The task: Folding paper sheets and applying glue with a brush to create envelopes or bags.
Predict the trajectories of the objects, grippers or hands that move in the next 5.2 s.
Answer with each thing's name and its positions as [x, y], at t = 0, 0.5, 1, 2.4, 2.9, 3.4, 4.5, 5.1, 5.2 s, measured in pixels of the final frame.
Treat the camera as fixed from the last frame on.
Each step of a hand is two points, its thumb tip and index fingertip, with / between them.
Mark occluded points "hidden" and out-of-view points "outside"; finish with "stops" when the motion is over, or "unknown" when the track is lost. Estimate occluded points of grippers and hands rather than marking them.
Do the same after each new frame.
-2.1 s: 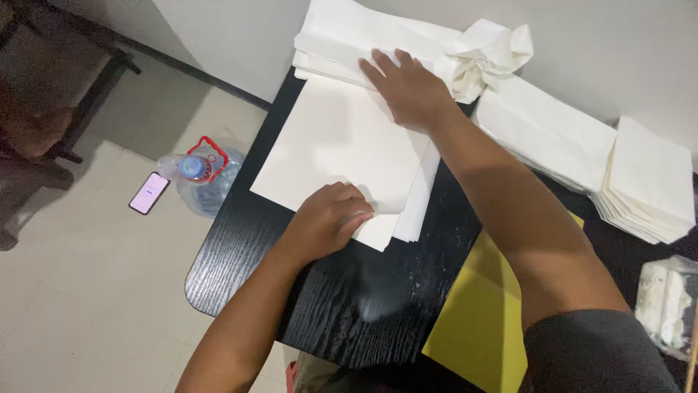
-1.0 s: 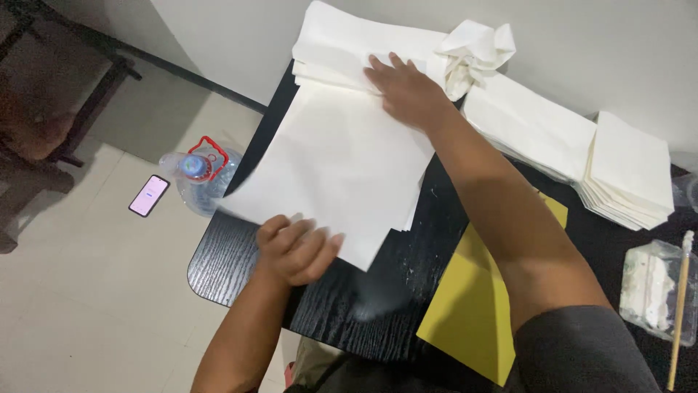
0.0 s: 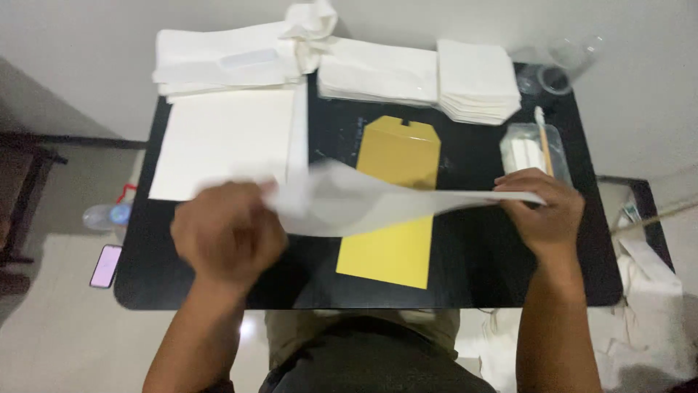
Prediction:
white paper sheet: [382, 204] [407, 178] [400, 167] [393, 173] [398, 174] [395, 167] stops
yellow cardboard template: [390, 196] [390, 196] [390, 196] [387, 256] [297, 175] [306, 187] [396, 215] stops
left hand: [252, 204]/[269, 188] [310, 118]/[310, 117] [329, 120]/[334, 124] [339, 112]/[343, 112] [240, 101]/[235, 105] [242, 103]/[247, 98] [374, 146]/[372, 145] [380, 148]/[377, 148] [383, 148]/[378, 147]
right hand: [496, 187]/[496, 190] [487, 161]/[513, 141] [433, 181]/[442, 157] [433, 182]/[437, 159] [434, 180]/[438, 155] [437, 172]/[448, 148] [448, 171]/[446, 153] stops

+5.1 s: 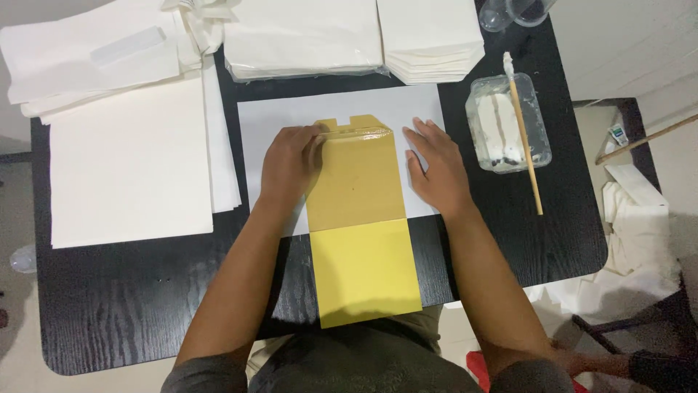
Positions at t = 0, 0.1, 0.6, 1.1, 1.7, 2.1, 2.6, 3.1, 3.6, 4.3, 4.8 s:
white paper sheet: [344, 158] [344, 158] [344, 158] [344, 158] [344, 158] [343, 162] [343, 161] [341, 162] [321, 161] [335, 160] [347, 161]
yellow cardboard template: [358, 213] [358, 214] [358, 213] [358, 214] [360, 218] [367, 225] stops
left hand: [323, 138]/[322, 137] [326, 139]/[321, 136] [335, 158]/[320, 132] [335, 156]/[320, 132] [355, 174]/[347, 140] [353, 171]/[345, 136] [352, 173]/[345, 138] [353, 173]/[344, 137] [352, 171]/[344, 137] [352, 178]/[348, 140] [364, 187]/[352, 140]
right hand: [409, 152]/[403, 129] [408, 154]/[402, 130] [408, 152]/[403, 129] [409, 152]/[402, 130] [408, 154]/[411, 125] [402, 161]/[421, 131] [434, 162]/[470, 128] [428, 155]/[436, 161] [368, 176]/[368, 148] [363, 187]/[361, 169] [380, 246]/[405, 203]

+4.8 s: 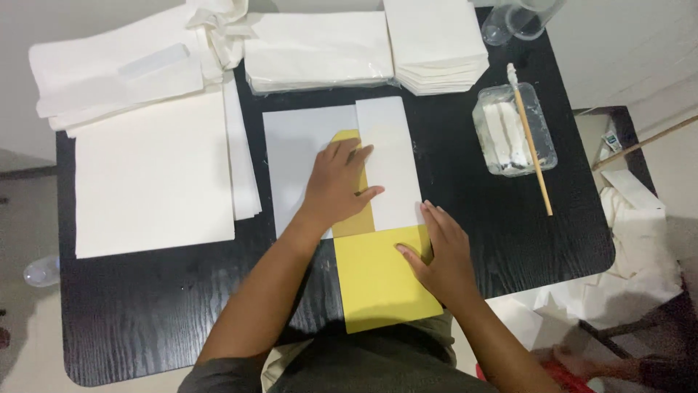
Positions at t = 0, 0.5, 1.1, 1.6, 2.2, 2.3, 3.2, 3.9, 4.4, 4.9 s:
left hand: [382, 192]/[369, 148] [390, 189]/[383, 151] [421, 188]/[424, 155] [426, 168]/[425, 130] [424, 144]/[417, 116] [428, 131]/[417, 105] [404, 230]/[406, 194] [404, 229]/[404, 198] [333, 166]/[307, 146] [321, 169]/[306, 143]
right hand: [398, 249]/[423, 206] [410, 248]/[427, 213] [411, 247]/[425, 216] [411, 246]/[427, 214] [413, 247]/[428, 216] [413, 247]/[428, 216] [411, 198]/[419, 168] [381, 148]/[382, 124] [374, 160]/[376, 127] [374, 162]/[376, 129]

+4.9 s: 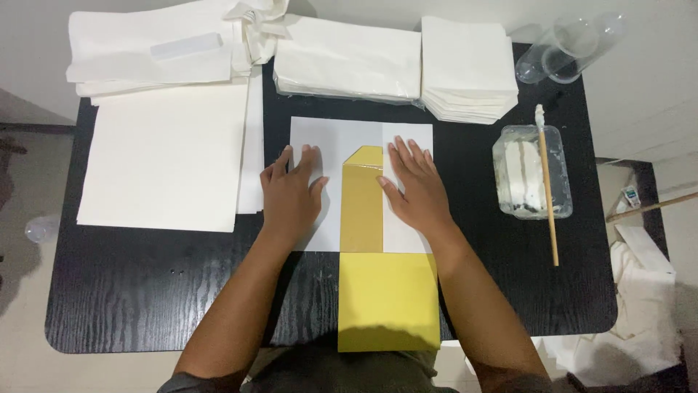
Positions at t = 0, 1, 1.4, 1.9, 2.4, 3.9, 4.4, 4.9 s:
left hand: [326, 177]/[315, 149] [318, 181]/[274, 131] [303, 164]/[298, 193] [355, 158]/[352, 188] [389, 180]/[382, 200] [391, 211]/[390, 172] [378, 214]/[379, 182] [385, 214]/[377, 182]
right hand: [380, 179]/[388, 146] [380, 176]/[388, 145] [379, 177]/[387, 146] [385, 175]/[389, 144] [394, 179]/[389, 147] [396, 170]/[396, 142] [319, 178]/[339, 153] [324, 138]/[340, 115]

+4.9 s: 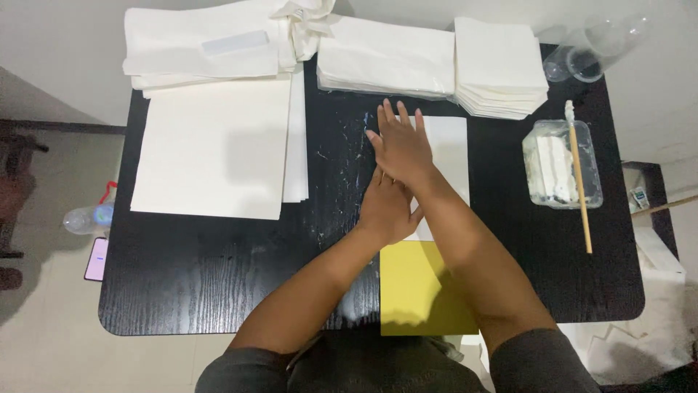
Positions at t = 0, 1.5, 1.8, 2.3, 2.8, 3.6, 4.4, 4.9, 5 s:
white paper sheet: [424, 178] [467, 180] [466, 180] [466, 182] [467, 178] [468, 179] [453, 181] stops
left hand: [427, 203]/[416, 174] [456, 154]/[436, 117] [449, 236]/[432, 186] [450, 163]/[428, 121] [459, 264]/[433, 233] [462, 210]/[485, 188] [445, 210]/[442, 179] [472, 225]/[476, 198] [473, 222]/[476, 196]
right hand: [368, 131]/[381, 110] [468, 255]/[467, 228] [466, 254]/[466, 228] [467, 255]/[467, 229] [467, 253]/[483, 220] [468, 254]/[476, 221] [468, 253]/[472, 225] [491, 254]/[489, 244] [522, 240]/[521, 237]

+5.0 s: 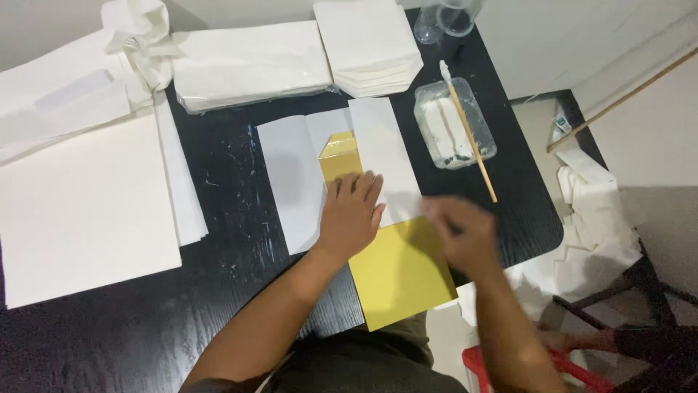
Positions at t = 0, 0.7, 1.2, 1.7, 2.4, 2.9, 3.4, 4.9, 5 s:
wooden glue brush: [469, 131] [469, 134] [570, 133] [542, 121] [532, 136] [538, 120] [542, 116] [401, 141] [369, 157]
left hand: [383, 206]/[380, 179] [385, 208]/[380, 180] [393, 212]/[378, 178] [393, 213]/[379, 177] [392, 212]/[380, 176] [391, 215]/[382, 177] [391, 215]/[382, 177] [377, 206]/[362, 176] [343, 204]/[332, 189]
right hand: [426, 212]/[423, 210] [482, 135]/[472, 135] [553, 127]/[539, 118] [486, 118]/[502, 112] [487, 118]/[497, 110] [483, 117]/[496, 110] [485, 116]/[495, 111] [338, 166]/[350, 160] [304, 194]/[310, 189]

